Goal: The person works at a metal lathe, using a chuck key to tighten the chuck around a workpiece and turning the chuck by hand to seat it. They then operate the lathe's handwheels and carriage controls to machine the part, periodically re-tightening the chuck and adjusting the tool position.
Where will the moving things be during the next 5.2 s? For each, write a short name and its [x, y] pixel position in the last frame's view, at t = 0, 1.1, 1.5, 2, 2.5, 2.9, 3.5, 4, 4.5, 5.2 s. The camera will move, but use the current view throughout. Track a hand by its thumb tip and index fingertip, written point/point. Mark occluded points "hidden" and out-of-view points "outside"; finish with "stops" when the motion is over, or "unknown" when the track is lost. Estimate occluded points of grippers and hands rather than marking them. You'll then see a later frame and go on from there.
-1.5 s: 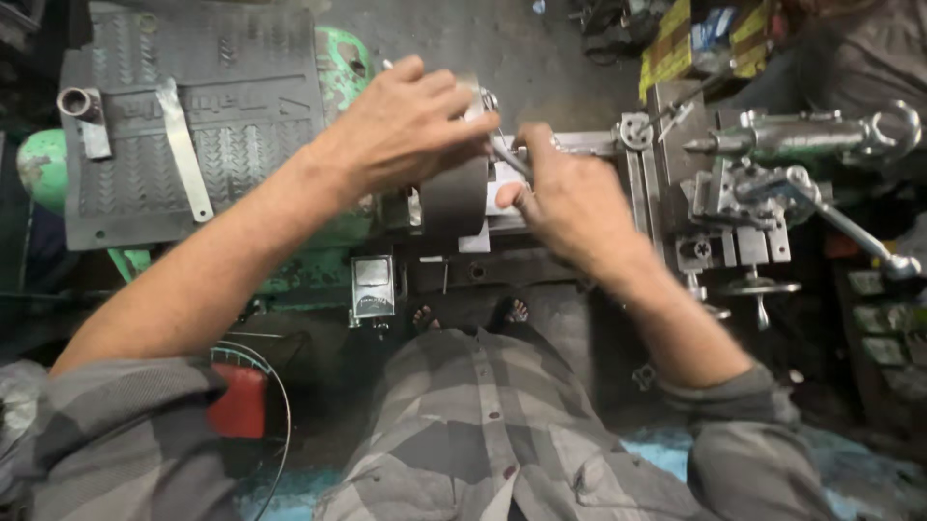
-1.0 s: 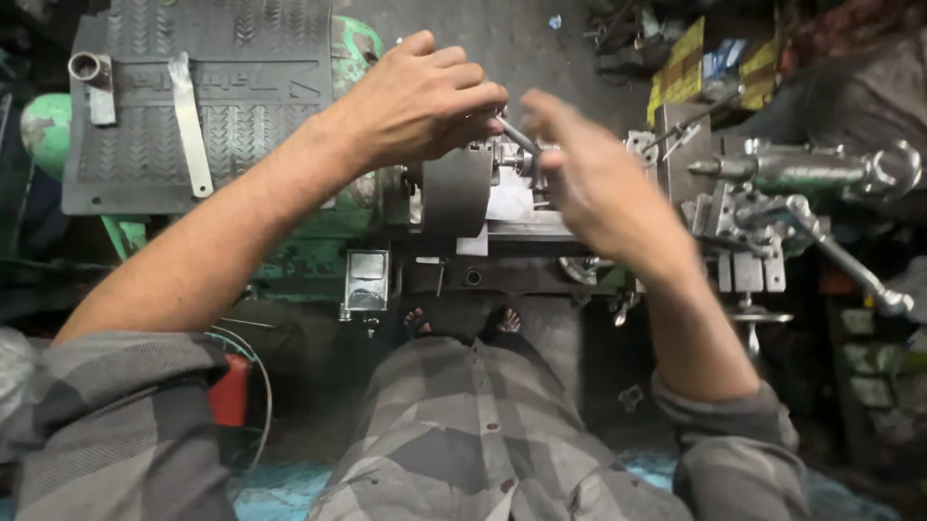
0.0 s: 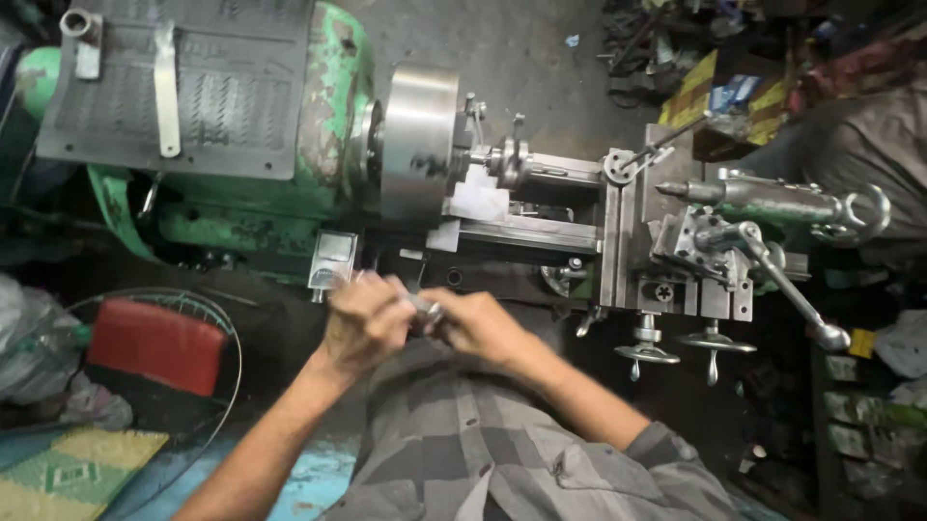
T-handle chuck key: [420, 304] [349, 224] [350, 219] [364, 228] [466, 278] [470, 281] [395, 267] [358, 238] stops
carriage handwheel: [716, 343] [716, 343] [716, 343] [716, 343] [716, 343] [716, 343] [716, 343] [716, 343] [658, 323] [636, 318]
left hand: [421, 308]/[396, 276] [230, 226]/[274, 217] [238, 208]/[281, 219] [311, 199]/[327, 217] [296, 222]/[285, 214] [327, 236]/[284, 203] [396, 272]/[389, 272] [352, 235]/[343, 230] [379, 260]/[356, 234] [581, 136]/[580, 114]
right hand: [441, 331]/[420, 303] [407, 250]/[348, 221] [438, 269]/[377, 251] [396, 264]/[372, 240] [463, 288]/[461, 272] [470, 289]/[466, 277] [445, 270]/[445, 262] [680, 322]/[678, 320] [648, 305]/[631, 304] [633, 314]/[627, 311]

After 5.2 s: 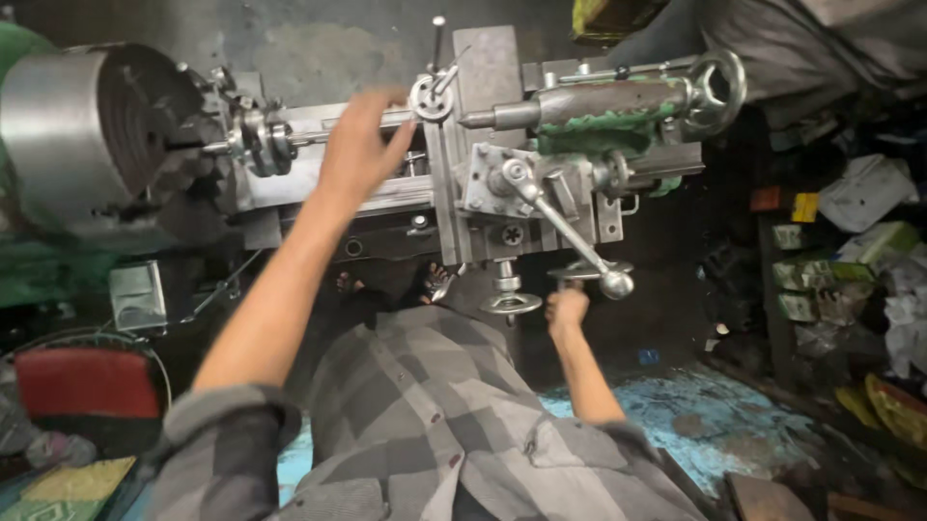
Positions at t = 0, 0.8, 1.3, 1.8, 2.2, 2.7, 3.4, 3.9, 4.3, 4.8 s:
round steel lathe chuck: [109, 145] [109, 145] [109, 145] [218, 153] [238, 156] [237, 155] [231, 177] [223, 195] [230, 177] [235, 156]
lathe carriage with tool post: [503, 181] [496, 184] [500, 193] [499, 189] [493, 194] [482, 197] [481, 186] stops
green tailstock with handwheel: [611, 106] [611, 106] [611, 106] [611, 106] [611, 106] [611, 106] [688, 122] [673, 132] [591, 133] [591, 118]
left hand: [414, 119]/[404, 89] [404, 82]/[385, 16] [171, 197]/[154, 196] [295, 243]/[196, 153] [308, 247]/[232, 152] [309, 252]/[234, 154] [301, 278]/[154, 219] [306, 319]/[157, 273] [313, 288]/[161, 240] [307, 264]/[162, 198]
right hand: [569, 278]/[563, 276] [597, 272]/[590, 283] [583, 271]/[572, 283] [603, 274]/[595, 276] [598, 278]/[591, 283] [563, 294]/[557, 302] [827, 46]/[766, 62] [820, 54]/[766, 61] [752, 54]/[700, 53] outside

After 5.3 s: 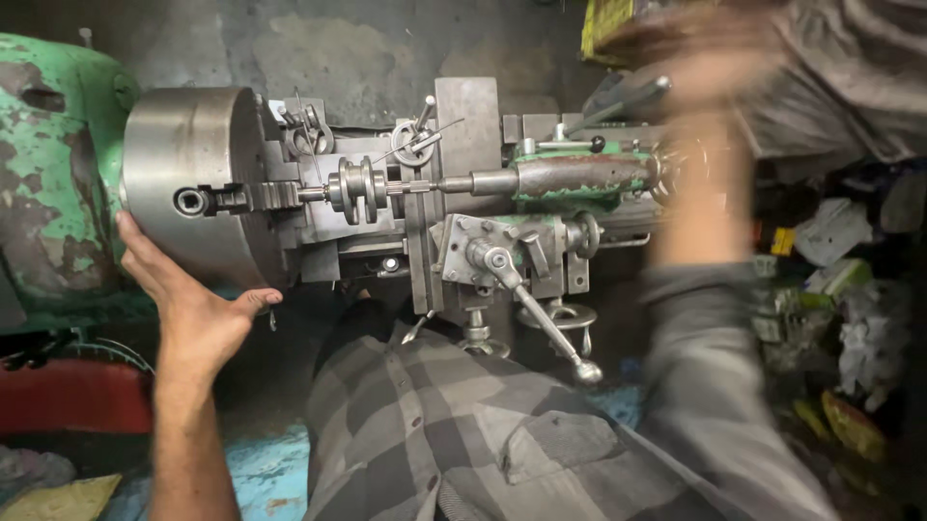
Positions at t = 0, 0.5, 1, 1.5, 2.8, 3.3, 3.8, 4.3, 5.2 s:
green tailstock with handwheel: [582, 175] [582, 162] [575, 144] [585, 153] hidden hidden [578, 167] stops
left hand: [278, 292]/[112, 222] [279, 274]/[133, 236] [293, 305]/[248, 283] [328, 349]/[310, 331] [572, 466]/[595, 435] [513, 501]/[552, 511] [599, 512]/[619, 510] [609, 462]/[662, 427] [532, 411]/[542, 404]
right hand: outside [723, 138]/[728, 131] [635, 88]/[647, 90] [705, 136]/[697, 134] [748, 294]/[758, 306] [711, 426]/[707, 432] [692, 337]/[687, 343] [707, 256]/[701, 261] [819, 183]/[811, 172]

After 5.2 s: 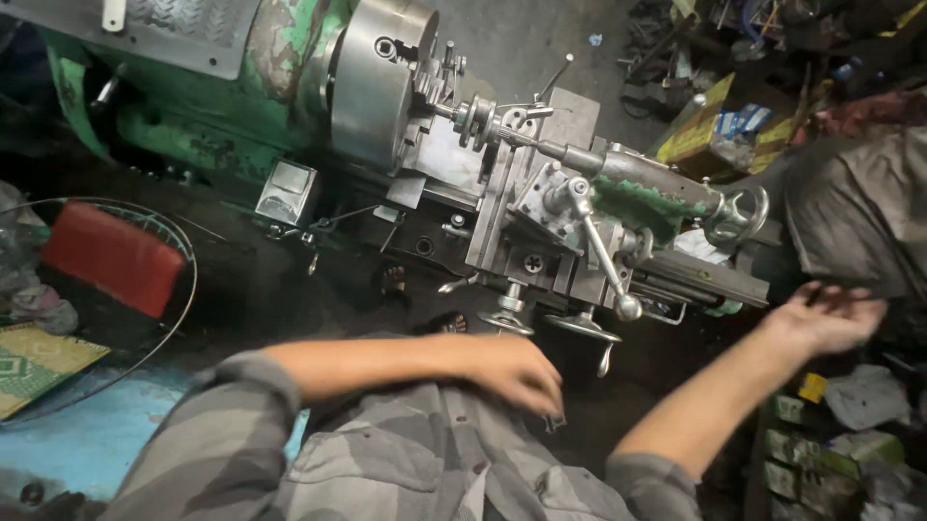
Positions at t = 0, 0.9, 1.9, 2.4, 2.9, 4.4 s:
left hand: [543, 403]/[553, 404] [494, 131]/[491, 133] [494, 137]/[491, 130] [497, 153]/[493, 146] [437, 253]/[446, 238] [374, 272]/[374, 252]
right hand: [882, 298]/[875, 288] [453, 106]/[462, 122] [450, 128]/[456, 139] [444, 123]/[455, 124] [588, 187]/[603, 174] [578, 210]/[591, 225]

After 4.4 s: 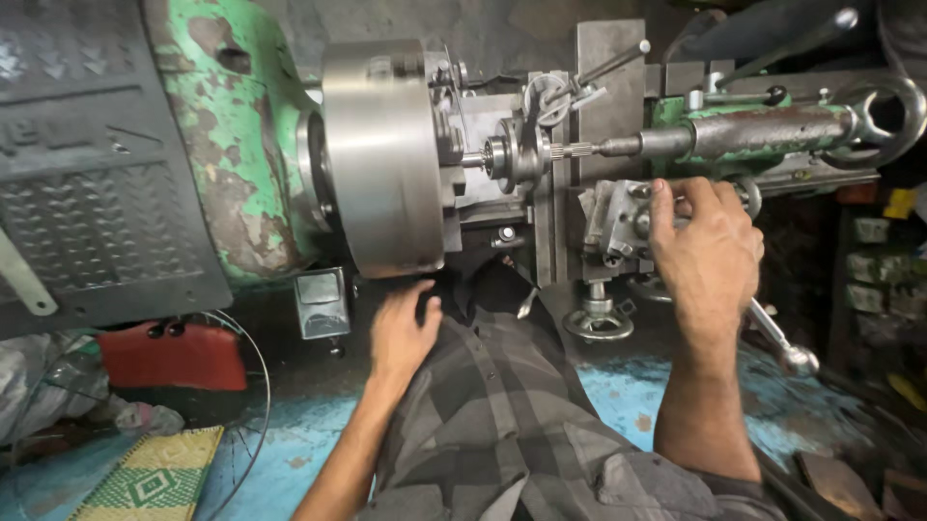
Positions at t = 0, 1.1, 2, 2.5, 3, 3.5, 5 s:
T-handle chuck key: hidden [442, 326] [501, 318] [502, 307] [551, 293] outside [340, 31]
round steel lathe chuck: [384, 159] [384, 159] [388, 156] [381, 155] [386, 156] [397, 139] [398, 206]
left hand: [426, 302]/[416, 280] [457, 330]/[453, 317] [346, 74]/[262, 36] [388, 257]/[376, 259] [356, 220]/[309, 194] [385, 231]/[357, 204] [350, 54]/outside
right hand: [658, 187]/[674, 195] [498, 319]/[487, 289] [488, 328]/[490, 311] [487, 318]/[490, 306] [555, 284]/[547, 276] outside [403, 50]/outside

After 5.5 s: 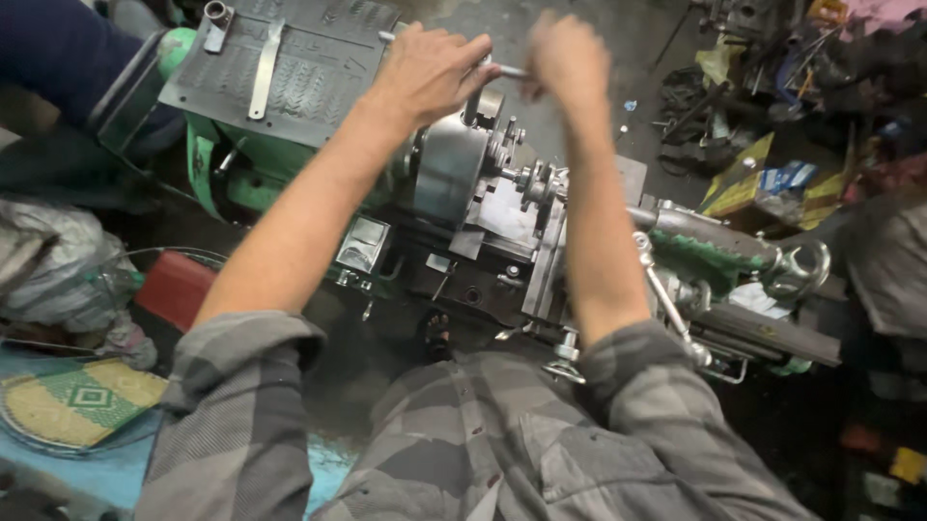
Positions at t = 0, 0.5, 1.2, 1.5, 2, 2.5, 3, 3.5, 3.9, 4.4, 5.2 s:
T-handle chuck key: [475, 67] [486, 44] [459, 85] [413, 258] [427, 172] [441, 200] [440, 232] [442, 260] [435, 302] [430, 280] [832, 401]
left hand: [496, 72]/[474, 54] [497, 54]/[471, 36] [464, 97]/[457, 90] [409, 266]/[416, 255] [431, 185]/[431, 174] [442, 211]/[443, 200] [389, 208]/[399, 210] [369, 199]/[383, 231] [372, 268]/[364, 274] [363, 225]/[381, 252] [371, 271]/[350, 250]

